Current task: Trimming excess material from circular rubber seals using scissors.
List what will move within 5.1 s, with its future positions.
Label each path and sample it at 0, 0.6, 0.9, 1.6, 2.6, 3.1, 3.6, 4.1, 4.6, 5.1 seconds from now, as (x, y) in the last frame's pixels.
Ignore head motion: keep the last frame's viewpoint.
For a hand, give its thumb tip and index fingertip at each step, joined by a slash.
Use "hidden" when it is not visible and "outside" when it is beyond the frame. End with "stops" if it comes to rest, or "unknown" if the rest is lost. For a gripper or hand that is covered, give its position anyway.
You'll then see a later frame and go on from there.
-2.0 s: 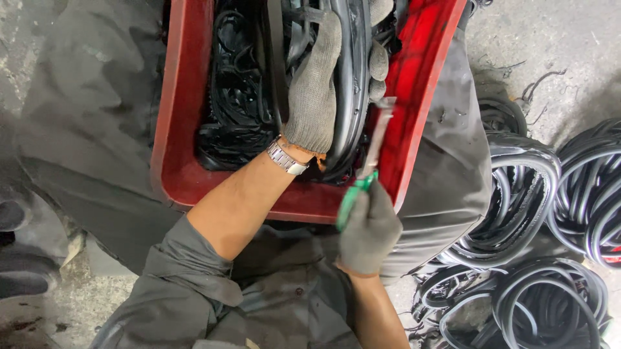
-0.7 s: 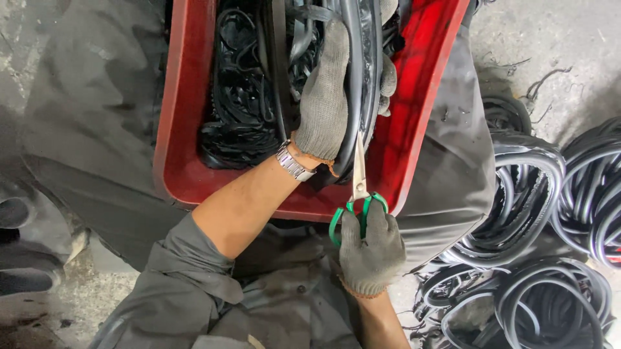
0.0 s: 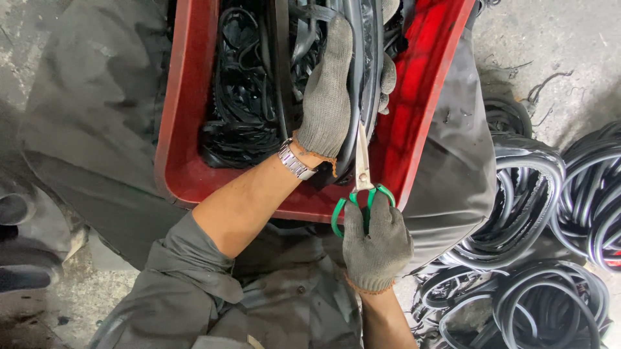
green-handled scissors: (364, 180) (370, 171) (386, 154) (378, 192) (375, 187) (371, 197) (372, 188) (373, 176) (365, 188) (350, 179)
black circular rubber seal: (365, 68) (369, 64) (383, 63) (366, 71) (362, 76) (370, 78) (369, 79) (371, 74) (369, 58) outside
left hand: (337, 22)/(386, 56) (344, 30)/(390, 65) (361, 48)/(411, 41) (338, 32)/(390, 52) (331, 29)/(381, 33) (346, 46)/(396, 37) (348, 46)/(395, 31) (349, 47)/(398, 31) outside/(392, 10) outside
right hand: (349, 201)/(377, 188) (356, 193)/(375, 183) (374, 179)/(394, 166) (369, 216)/(387, 195) (366, 206)/(376, 196) (361, 218)/(379, 205) (360, 207)/(378, 203) (361, 196)/(379, 190) (357, 210)/(378, 195) (344, 204)/(355, 199)

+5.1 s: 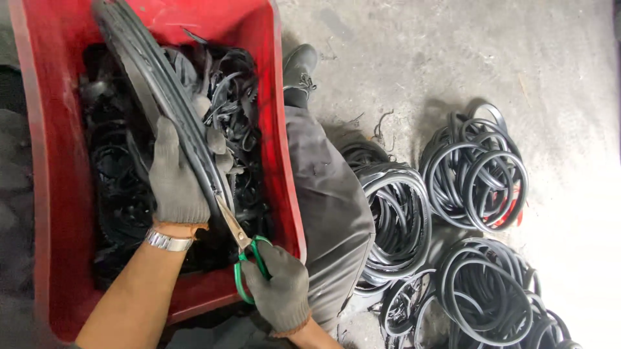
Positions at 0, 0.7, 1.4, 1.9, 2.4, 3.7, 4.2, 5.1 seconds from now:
green-handled scissors: (243, 239) (258, 247) (250, 221) (284, 207) (257, 233) (261, 230) (256, 223) (272, 222)
black circular rubber seal: (175, 111) (186, 138) (190, 146) (191, 149) (199, 150) (208, 149) (204, 149) (203, 151)
left hand: (157, 119)/(200, 103) (143, 122)/(196, 92) (146, 122)/(195, 102) (146, 128)/(194, 98) (156, 131)/(203, 107) (175, 135)/(223, 114) (168, 137)/(217, 117) (172, 137)/(213, 123)
right hand: (246, 262)/(255, 253) (255, 274)/(273, 244) (243, 245)/(262, 232) (278, 232)/(268, 225) (251, 255)/(268, 238) (255, 250)/(272, 239) (250, 244)/(267, 231) (273, 247)/(279, 222)

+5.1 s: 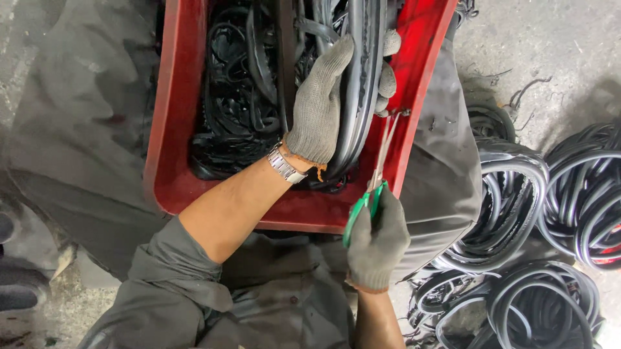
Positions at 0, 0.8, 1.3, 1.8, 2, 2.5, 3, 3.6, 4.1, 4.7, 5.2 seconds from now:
green-handled scissors: (376, 181) (360, 159) (363, 165) (360, 188) (361, 185) (361, 178) (364, 174) (361, 164) (360, 159) (364, 184) (361, 181)
black circular rubber seal: (363, 72) (367, 70) (366, 72) (366, 74) (368, 75) (364, 74) (364, 73) (367, 71) (368, 57) (398, 47) (384, 66)
left hand: (347, 38)/(387, 40) (349, 51)/(396, 60) (341, 31)/(399, 47) (339, 34)/(388, 58) (345, 39)/(388, 54) (343, 30)/(384, 53) (344, 40)/(384, 54) (346, 43)/(384, 55) (351, 36)/(389, 19) outside (364, 33)/(405, 48)
right hand: (366, 207)/(382, 185) (338, 179)/(370, 174) (353, 187)/(368, 175) (346, 206)/(365, 205) (345, 202)/(368, 197) (346, 195)/(368, 195) (349, 193)/(368, 190) (343, 182)/(364, 185) (344, 176)/(364, 181) (353, 203)/(365, 200) (344, 198)/(368, 191)

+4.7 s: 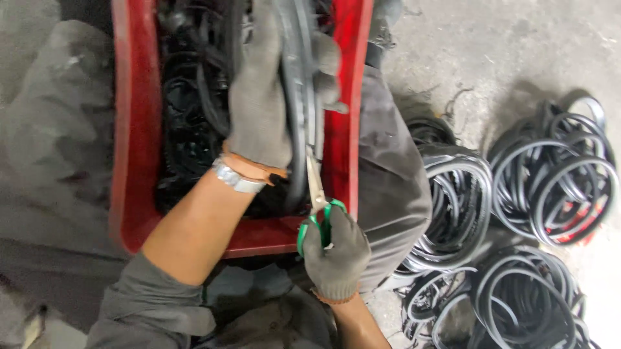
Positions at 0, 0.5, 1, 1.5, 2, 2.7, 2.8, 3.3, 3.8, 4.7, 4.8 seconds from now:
green-handled scissors: (319, 201) (318, 199) (317, 189) (320, 184) (325, 205) (322, 185) (322, 183) (322, 178) (324, 176) (319, 187) (318, 183)
black circular rubber seal: (301, 83) (303, 98) (304, 101) (300, 100) (309, 104) (311, 102) (312, 102) (311, 100) (309, 99) (309, 92) (312, 92)
left hand: (258, 20)/(313, 44) (277, 76)/(318, 80) (280, 77)/(318, 83) (276, 77)/(313, 80) (286, 85)/(326, 67) (289, 94)/(324, 75) (290, 94)/(324, 75) (291, 93)/(326, 74) (288, 90)/(325, 77) (282, 62)/(314, 44) (285, 64)/(319, 53)
right hand: (313, 220)/(323, 215) (306, 217)/(327, 206) (303, 206)/(325, 207) (311, 203)/(327, 204) (322, 225)/(335, 208) (312, 203)/(329, 197) (310, 202)/(328, 199) (310, 198)/(329, 189) (317, 197)/(331, 185) (304, 203)/(327, 198) (303, 200)/(324, 206)

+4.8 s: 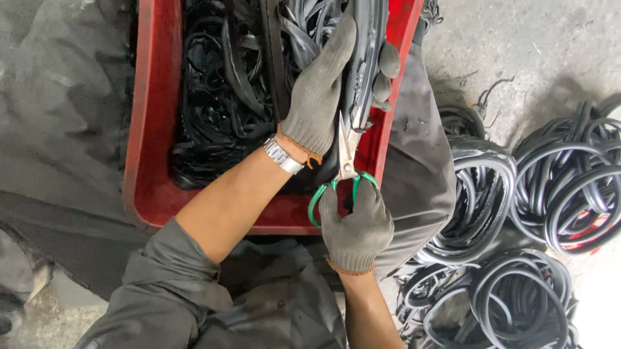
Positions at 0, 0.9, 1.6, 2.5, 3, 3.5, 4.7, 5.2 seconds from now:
green-handled scissors: (346, 170) (365, 176) (350, 177) (363, 168) (351, 197) (358, 220) (355, 180) (354, 177)
black circular rubber seal: (362, 70) (350, 81) (361, 78) (370, 83) (363, 88) (367, 92) (365, 87) (361, 86)
left hand: (340, 33)/(376, 25) (330, 38)/(365, 27) (340, 75)/(372, 72) (343, 74)/(379, 69) (315, 44)/(376, 28) (347, 59)/(362, 29) (349, 69)/(356, 36) (344, 68)/(348, 35)
right hand: (329, 186)/(350, 194) (361, 193)/(344, 185) (332, 197)/(364, 184) (357, 188)/(364, 176) (349, 221)/(354, 204) (347, 240)/(362, 225) (335, 201)/(360, 197) (332, 197)/(358, 194)

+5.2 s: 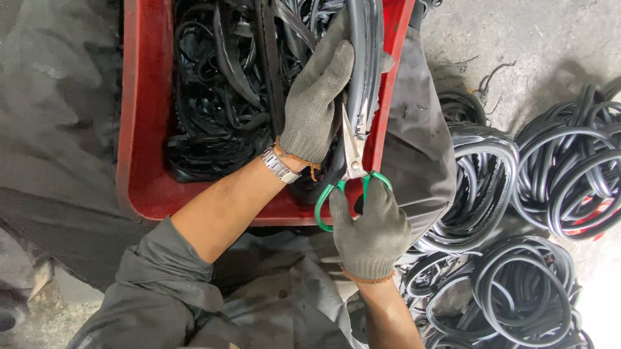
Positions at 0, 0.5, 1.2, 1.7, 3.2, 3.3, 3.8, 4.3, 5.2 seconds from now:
green-handled scissors: (355, 169) (355, 164) (346, 195) (331, 160) (338, 165) (339, 162) (365, 174) (340, 164) (355, 176)
black circular rubber seal: (364, 74) (360, 73) (397, 31) (340, 45) (346, 54) (346, 55) (346, 64) (343, 69) (351, 74)
left hand: (346, 54)/(351, 18) (340, 52)/(352, 16) outside outside/(360, 16) (325, 27)/(369, 15) (325, 29)/(366, 17) (326, 27)/(380, 36) (325, 50)/(364, 63) (329, 63)/(364, 74)
right hand: (333, 189)/(360, 187) (339, 183)/(357, 183) (340, 220)/(346, 196) (314, 177)/(341, 173) (319, 182)/(340, 187) (323, 180)/(342, 184) (358, 190)/(364, 173) (321, 185)/(343, 184) (349, 198)/(365, 181)

